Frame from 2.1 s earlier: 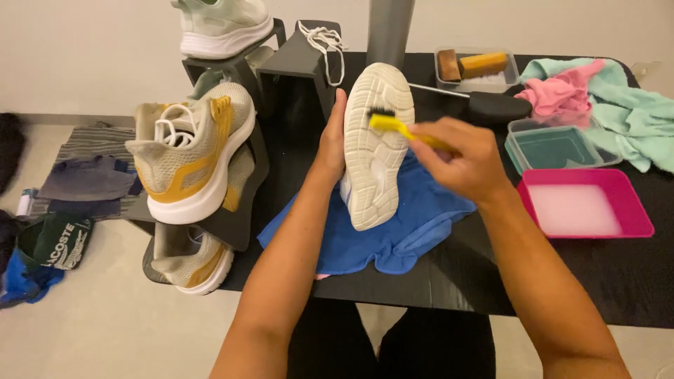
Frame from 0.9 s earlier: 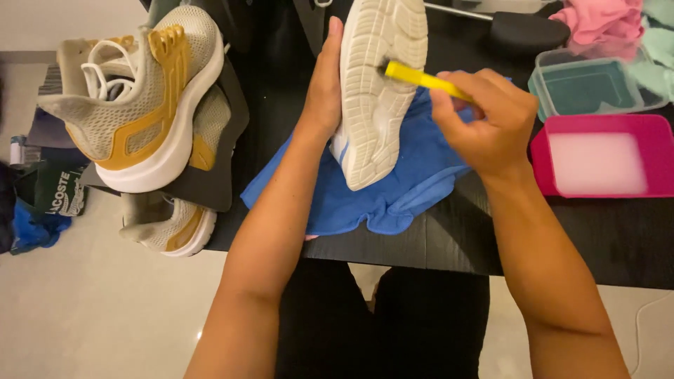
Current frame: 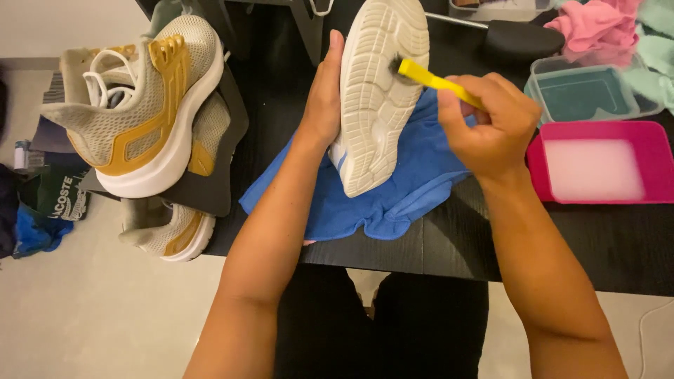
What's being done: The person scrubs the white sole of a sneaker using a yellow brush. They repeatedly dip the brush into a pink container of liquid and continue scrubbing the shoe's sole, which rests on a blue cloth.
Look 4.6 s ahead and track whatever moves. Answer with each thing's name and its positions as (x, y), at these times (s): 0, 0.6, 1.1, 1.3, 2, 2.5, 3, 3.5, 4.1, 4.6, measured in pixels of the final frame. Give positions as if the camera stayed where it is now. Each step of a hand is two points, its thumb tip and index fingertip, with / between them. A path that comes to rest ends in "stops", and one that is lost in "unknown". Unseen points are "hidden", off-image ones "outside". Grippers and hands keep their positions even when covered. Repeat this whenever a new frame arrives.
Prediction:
yellow brush: (438, 83) (419, 103) (410, 114) (433, 85) (449, 83) (453, 83) (443, 92) (432, 111) (439, 105) (433, 100)
left hand: (338, 33)/(371, 83) (337, 31)/(353, 86) (339, 33)/(356, 81) (337, 32)/(355, 85) (340, 30)/(358, 81) (339, 30)/(362, 82) (337, 30)/(370, 75) (338, 31)/(386, 70) (341, 32)/(382, 72) (339, 36)/(374, 83)
right hand: (445, 88)/(449, 83) (427, 108)/(437, 97) (416, 115)/(426, 113) (438, 90)/(448, 92) (458, 88)/(468, 99) (454, 90)/(472, 106) (454, 88)/(472, 108) (430, 109)/(451, 119) (437, 101)/(459, 111) (429, 103)/(447, 113)

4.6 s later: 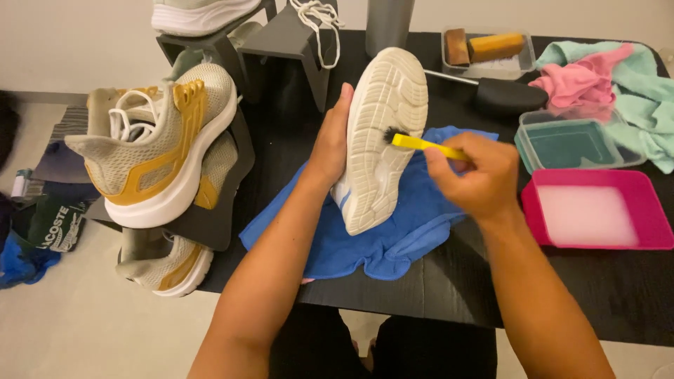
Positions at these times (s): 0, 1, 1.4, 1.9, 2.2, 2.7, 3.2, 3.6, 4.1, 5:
white sneaker with blue stripe: (382, 141) (389, 146) (389, 147) (379, 140) (380, 140) (380, 142) (378, 141) (379, 144) (376, 139) (358, 130)
yellow brush: (430, 146) (455, 141) (436, 150) (428, 142) (440, 131) (442, 132) (440, 132) (439, 134) (425, 138) (403, 149)
left hand: (345, 88)/(375, 129) (354, 99)/(377, 145) (355, 99)/(375, 144) (343, 83)/(373, 128) (345, 82)/(374, 129) (346, 86)/(372, 133) (347, 85)/(376, 123) (347, 88)/(381, 119) (346, 82)/(381, 91) (316, 77)/(354, 80)
right hand: (426, 149)/(443, 158) (458, 139)/(467, 146) (434, 151)/(440, 158) (430, 145)/(432, 151) (438, 135)/(444, 137) (443, 137)/(445, 134) (435, 137)/(441, 126) (451, 140)/(452, 122) (432, 145)/(433, 139) (416, 161)/(409, 151)

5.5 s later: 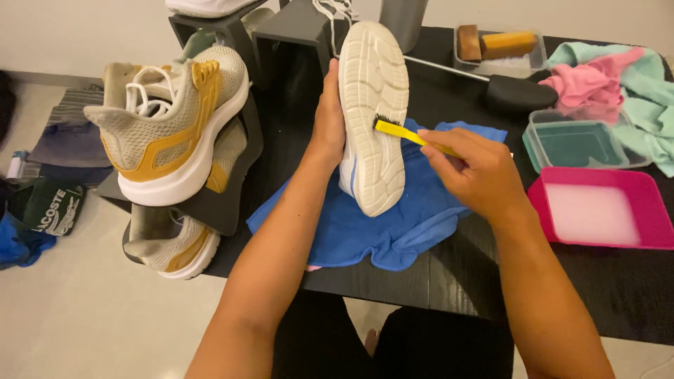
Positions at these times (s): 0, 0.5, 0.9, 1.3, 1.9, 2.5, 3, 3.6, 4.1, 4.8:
yellow brush: (415, 137) (423, 162) (425, 160) (416, 150) (427, 150) (429, 167) (423, 148) (422, 168) (425, 167) (422, 154)
left hand: (334, 62)/(368, 66) (331, 63)/(362, 64) (336, 64)/(365, 75) (337, 64)/(368, 69) (348, 67)/(380, 74) (351, 67)/(379, 71) (348, 67)/(382, 75) (339, 66)/(370, 72) (344, 67)/(372, 80) (343, 67)/(376, 75)
right hand: (424, 149)/(421, 136) (432, 169)/(421, 161) (435, 168)/(424, 157) (427, 159)/(422, 150) (440, 157)/(435, 149) (438, 177)/(430, 166) (433, 159)/(427, 148) (428, 173)/(421, 165) (431, 174)/(426, 167) (430, 161)/(421, 149)

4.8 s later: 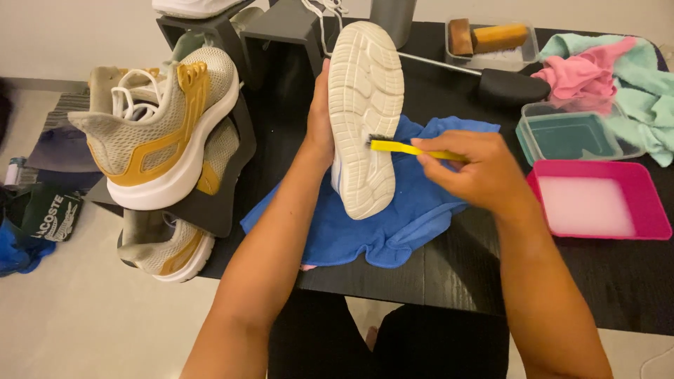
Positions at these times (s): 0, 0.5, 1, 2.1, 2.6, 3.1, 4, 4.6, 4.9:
white sneaker with blue stripe: (365, 120) (383, 125) (381, 125) (371, 126) (377, 128) (368, 125) (380, 134) (374, 133) (372, 131)
yellow brush: (413, 151) (407, 140) (403, 138) (412, 134) (508, 126) (651, 208) (608, 227) (637, 214) (503, 146)
left hand: (331, 65)/(365, 72) (350, 68)/(371, 108) (347, 67)/(377, 100) (339, 62)/(357, 62) (344, 71)/(363, 68) (339, 70)/(358, 72) (349, 71)/(372, 110) (333, 69)/(378, 69) (318, 61)/(366, 60)
right hand: (421, 157)/(411, 145) (418, 151)/(413, 135) (413, 150)/(408, 137) (420, 142)/(418, 137) (525, 142)/(512, 125) (670, 237)/(650, 214) (613, 255)/(619, 231) (622, 245)/(643, 221) (521, 173)/(520, 147)

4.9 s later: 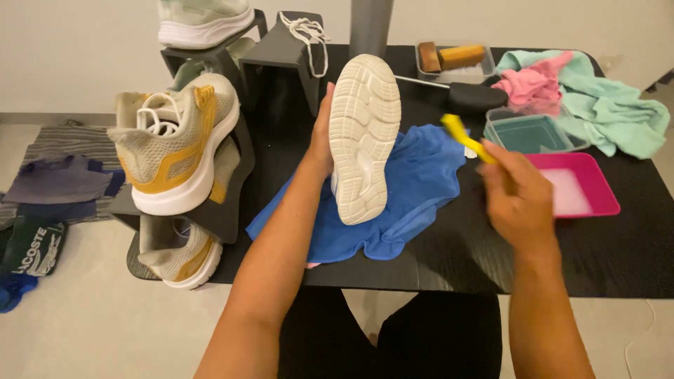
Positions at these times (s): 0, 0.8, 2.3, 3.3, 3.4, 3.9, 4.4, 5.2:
white sneaker with blue stripe: (363, 139) (351, 132) (377, 135) (385, 136) stops
yellow brush: (472, 144) (401, 157) (432, 112) (428, 119) (443, 98) (445, 100) (436, 111) (415, 129)
left hand: (316, 83)/(354, 81) (296, 140)/(326, 135) (349, 86)/(386, 97) (364, 99)/(391, 128) (367, 101)/(398, 123) (362, 104)/(397, 128) stops
right hand: (489, 166)/(485, 144) (409, 161)/(400, 153) (444, 118)/(443, 119) (441, 132)/(438, 115) (451, 113)/(454, 95) (452, 112)/(451, 98) (444, 124)/(444, 107) (426, 142)/(423, 127)

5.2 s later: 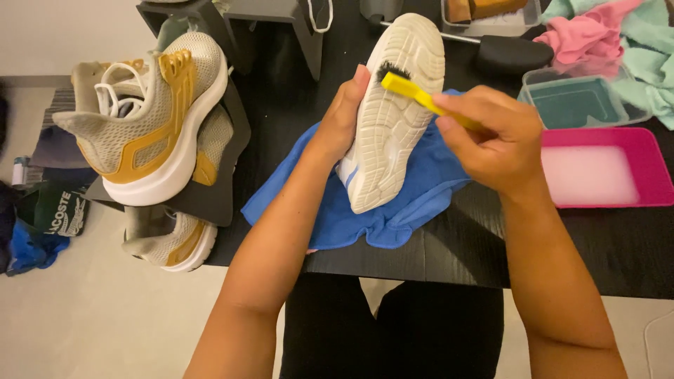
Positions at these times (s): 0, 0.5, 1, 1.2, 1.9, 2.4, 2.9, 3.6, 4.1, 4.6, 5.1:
white sneaker with blue stripe: (394, 114) (393, 110) (370, 99) (361, 98) (358, 97) (358, 97) (361, 96) (351, 96) (356, 98) (359, 102) (366, 101)
yellow brush: (427, 100) (419, 106) (388, 144) (382, 135) (391, 174) (392, 175) (401, 192) (422, 164) (411, 169) (405, 175) (398, 179)
left hand: (363, 68)/(404, 102) (361, 62)/(403, 97) (325, 43)/(365, 56) (313, 41)/(363, 33) (310, 41)/(352, 30) (309, 45)/(347, 25) (311, 40)/(344, 25) (300, 41)/(343, 28) (304, 40)/(342, 26) (311, 42)/(355, 27) (321, 42)/(368, 32)
right hand: (440, 117)/(437, 98) (432, 123)/(430, 102) (404, 154)/(393, 142) (400, 144)/(386, 130) (406, 184)/(385, 168) (404, 180)/(392, 174) (405, 202)/(411, 195) (436, 169)/(435, 164) (421, 173)/(419, 168) (415, 181)/(409, 177) (405, 184)/(402, 179)

